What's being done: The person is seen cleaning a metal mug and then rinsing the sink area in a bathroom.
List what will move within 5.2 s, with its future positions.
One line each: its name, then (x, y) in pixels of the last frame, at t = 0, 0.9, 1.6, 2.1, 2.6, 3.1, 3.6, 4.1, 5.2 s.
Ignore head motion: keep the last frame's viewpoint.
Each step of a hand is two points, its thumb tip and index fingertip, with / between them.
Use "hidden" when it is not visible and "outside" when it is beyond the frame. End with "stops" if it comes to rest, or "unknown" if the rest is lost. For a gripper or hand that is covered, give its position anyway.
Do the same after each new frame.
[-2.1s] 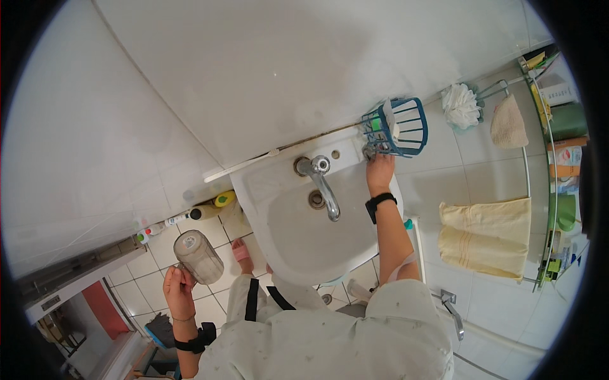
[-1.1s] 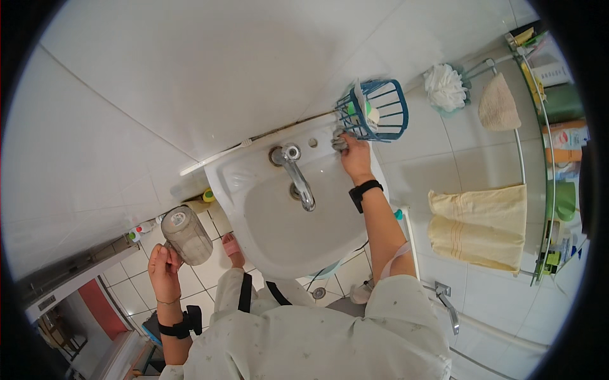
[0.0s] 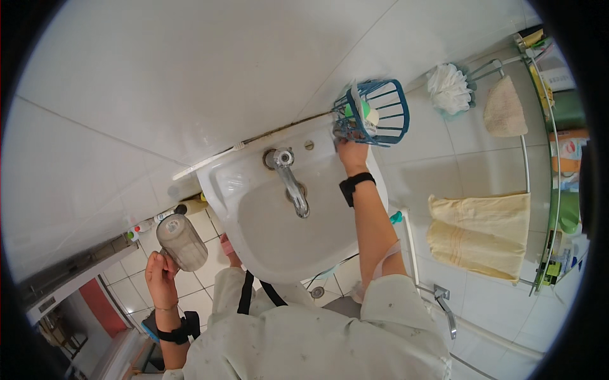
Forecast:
translucent gray mug: (182, 242) (188, 238) (189, 245) (181, 245) (174, 248) (174, 247) (175, 237) (176, 240) (196, 245)
gray cleaning rag: (342, 134) (365, 152) (351, 140) (339, 132) (348, 172) (311, 175) (361, 215) (370, 203) (368, 199)
right hand: (342, 138)/(344, 127) (366, 159)/(370, 147) (359, 134)/(364, 128) (340, 138)/(346, 129) (349, 181)/(351, 172) (313, 180)/(312, 175) (366, 227)/(362, 220) (372, 223)/(370, 208) (380, 211)/(384, 198)

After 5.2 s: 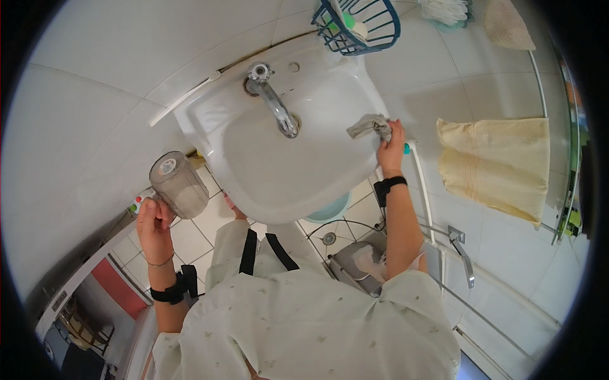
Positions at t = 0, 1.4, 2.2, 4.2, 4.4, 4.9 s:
translucent gray mug: (179, 184) (154, 227) stops
gray cleaning rag: (371, 126) (293, 128) (307, 119) (302, 123) (300, 133) (301, 134)
left hand: (149, 202)/(158, 218) (136, 249)/(146, 259) stops
right hand: (386, 139)/(388, 123) (302, 138)/(294, 129) (310, 120)/(315, 117) (314, 130)/(309, 124) (315, 138)/(308, 130) (313, 135)/(297, 119)

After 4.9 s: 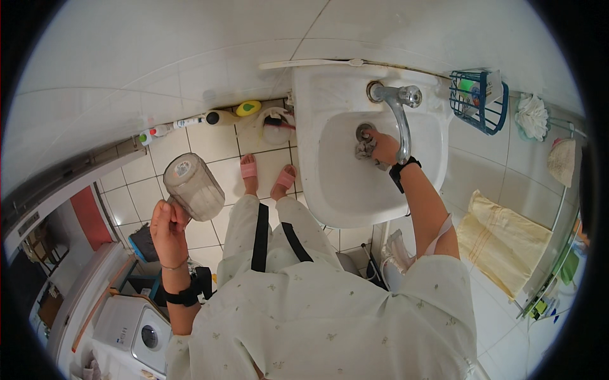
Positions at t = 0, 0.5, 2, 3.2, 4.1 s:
translucent gray mug: (194, 186) (193, 188) (182, 183) (165, 174) (182, 171)
gray cleaning rag: (365, 147) (368, 145) (329, 141) (306, 122) (324, 89)
left hand: (163, 204)/(171, 221) (162, 206)/(172, 224) (149, 204)/(160, 219) (137, 192)/(144, 210) (150, 187)/(155, 205)
right hand: (376, 153)/(368, 131) (376, 148)/(374, 129) (329, 144)/(331, 135) (310, 129)/(316, 120) (329, 94)/(332, 84)

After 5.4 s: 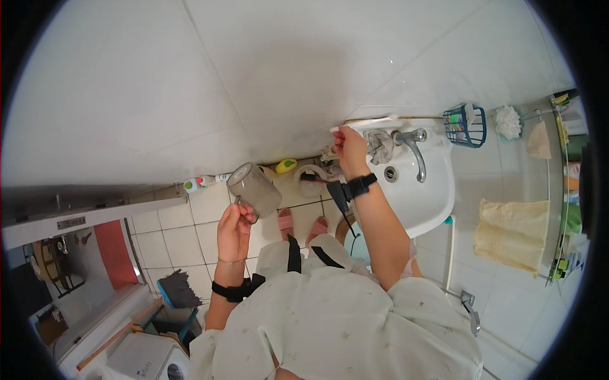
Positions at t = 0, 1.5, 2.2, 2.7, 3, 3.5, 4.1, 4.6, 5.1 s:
translucent gray mug: (254, 190) (390, 199) (401, 211) (411, 214) (414, 216) (414, 212) (434, 215) (530, 244) hidden
white toothbrush: (364, 123) (446, 215) (430, 201) (434, 210) (415, 225) (408, 225) (423, 227) (536, 224) hidden
left hand: (234, 205)/(244, 214) (382, 221)/(385, 219) (386, 232)/(388, 222) (397, 234)/(396, 223) (399, 232)/(399, 224) (396, 226)/(400, 222) (415, 235)/(414, 243) (385, 198)/(383, 200) (348, 190)/(351, 182)
right hand: (342, 127)/(339, 131) (420, 231)/(422, 224) (422, 231)/(429, 226) (425, 233)/(430, 224) (426, 229)/(432, 219) (440, 237)/(449, 222) (426, 238)/(450, 206) (519, 251)/(538, 242) unknown

